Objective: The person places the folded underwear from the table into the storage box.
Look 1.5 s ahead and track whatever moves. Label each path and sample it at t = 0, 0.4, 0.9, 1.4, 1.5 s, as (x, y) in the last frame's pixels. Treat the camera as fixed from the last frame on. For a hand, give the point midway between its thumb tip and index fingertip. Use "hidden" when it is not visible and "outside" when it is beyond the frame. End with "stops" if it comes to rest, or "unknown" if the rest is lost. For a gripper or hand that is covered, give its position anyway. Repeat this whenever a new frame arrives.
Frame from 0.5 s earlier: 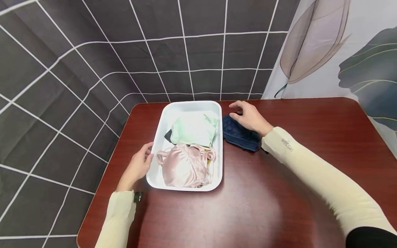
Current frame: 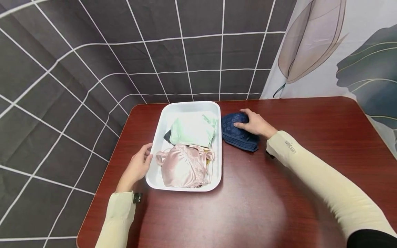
folded navy blue lace bra: (240, 131) (240, 134) (243, 117) (233, 96) (226, 94)
right hand: (241, 117) (241, 120) (246, 108) (241, 93) (238, 91)

